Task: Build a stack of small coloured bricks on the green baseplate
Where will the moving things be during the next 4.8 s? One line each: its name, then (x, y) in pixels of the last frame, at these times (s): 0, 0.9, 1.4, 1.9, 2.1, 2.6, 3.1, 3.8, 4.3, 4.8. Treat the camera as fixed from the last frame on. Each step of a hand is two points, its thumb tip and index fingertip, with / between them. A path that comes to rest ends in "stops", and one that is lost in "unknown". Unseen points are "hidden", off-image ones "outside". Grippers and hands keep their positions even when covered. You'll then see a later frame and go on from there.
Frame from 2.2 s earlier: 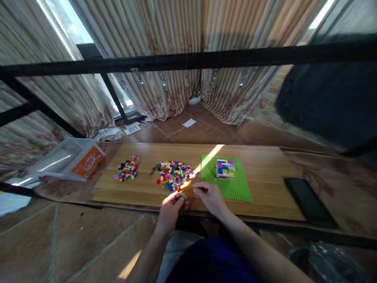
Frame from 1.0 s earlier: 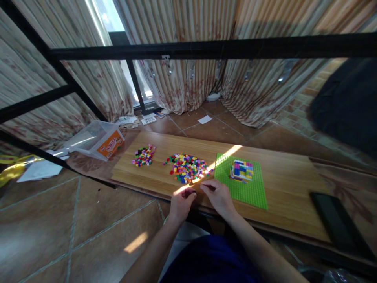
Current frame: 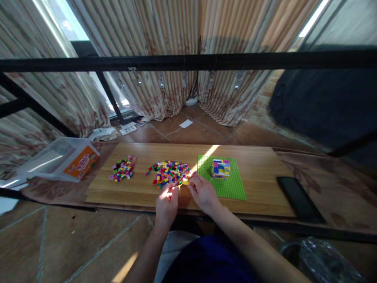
long yellow brick: (185, 183) (222, 185) hidden hidden hidden (216, 190) (203, 194) hidden hidden hidden
left hand: (178, 188)/(177, 186) (225, 187)/(221, 176) (213, 184)/(211, 176) (214, 185)/(213, 179) (214, 185)/(213, 179) (211, 186)/(214, 188) (180, 195)/(183, 193) (157, 193)/(159, 188) (160, 193)/(163, 185) (167, 194)/(163, 184)
right hand: (189, 185)/(188, 185) (223, 190)/(219, 184) (220, 174)/(217, 168) (220, 174)/(217, 168) (220, 174)/(217, 168) (216, 194)/(215, 186) (196, 192)/(193, 190) (174, 198)/(170, 196) (173, 184)/(171, 184) (174, 184)/(172, 185)

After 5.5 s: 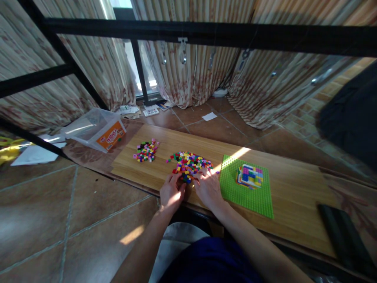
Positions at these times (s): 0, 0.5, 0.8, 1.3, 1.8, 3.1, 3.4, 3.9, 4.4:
blue brick: hidden hidden (192, 176) (200, 184) (206, 190) (208, 192) (208, 193) hidden hidden
left hand: (184, 185)/(182, 175) (184, 183)/(182, 173) (196, 180)/(194, 175) (206, 185)/(204, 190) (218, 193)/(213, 196) (218, 194)/(213, 201) (219, 195)/(214, 201) (222, 195)/(222, 201) (246, 207)/(239, 220)
right hand: (195, 180)/(194, 180) (197, 177)/(195, 176) (201, 179)/(199, 178) (208, 188)/(206, 189) (252, 189)/(247, 188) (253, 180)/(247, 177) (252, 180)/(246, 179) (253, 192)/(247, 187) (243, 213)/(237, 214)

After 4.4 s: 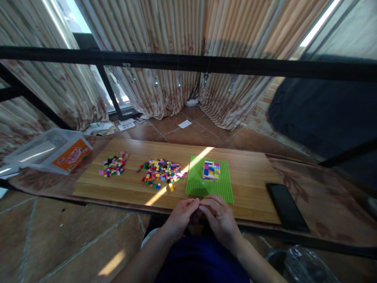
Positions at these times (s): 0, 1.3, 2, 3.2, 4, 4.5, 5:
small yellow brick: hidden hidden hidden (200, 200) (214, 174) hidden hidden
left hand: (202, 199)/(199, 213) (186, 192)/(186, 201) (186, 192)/(187, 202) (201, 192)/(203, 206) (192, 193)/(193, 207) stops
right hand: (201, 205)/(197, 208) (212, 171)/(212, 173) (214, 177)/(212, 175) (202, 201)/(199, 199) (216, 173)/(214, 176) (215, 170)/(215, 174) (211, 168)/(210, 171)

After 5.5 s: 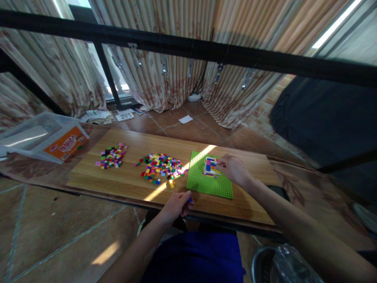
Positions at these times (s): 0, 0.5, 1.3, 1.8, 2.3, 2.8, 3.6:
blue brick: (191, 200) (191, 200) (191, 198) (206, 192) (206, 191) (209, 192) hidden
left hand: (192, 191)/(193, 204) (192, 191)/(194, 205) (192, 189)/(195, 201) (207, 187)/(208, 200) (205, 184)/(208, 195) (211, 192)/(209, 201) (203, 173)/(204, 174)
right hand: (217, 166)/(218, 169) (214, 166)/(217, 164) (219, 164)/(221, 166) (205, 196)/(202, 194) (206, 195)/(206, 192) (211, 195)/(208, 191) (215, 167)/(213, 169)

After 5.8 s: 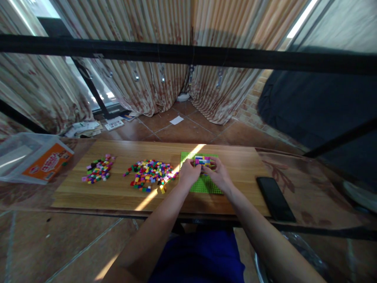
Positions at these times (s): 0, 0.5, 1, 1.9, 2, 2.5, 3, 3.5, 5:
left hand: (199, 166)/(196, 163) (200, 165)/(197, 164) (198, 163)/(195, 163) (157, 209)/(160, 206) (157, 209)/(160, 206) (147, 206)/(150, 201) (143, 205)/(144, 197) (128, 189)/(128, 182) (131, 186)/(132, 179)

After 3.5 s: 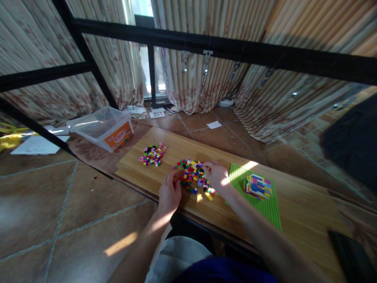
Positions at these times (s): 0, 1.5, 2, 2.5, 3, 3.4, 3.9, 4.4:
left hand: (178, 181)/(178, 174) (180, 179)/(181, 173) (188, 177)/(188, 174) (210, 185)/(209, 187) (206, 185)/(205, 183) (204, 185)/(200, 184) (210, 192)/(207, 192) (206, 190)/(201, 188)
right hand: (204, 166)/(202, 168) (198, 168)/(196, 168) (200, 176)/(197, 172) (212, 185)/(207, 186) (211, 182)/(207, 183) (209, 182)/(205, 181) (208, 187)/(206, 196) (207, 180)/(204, 181)

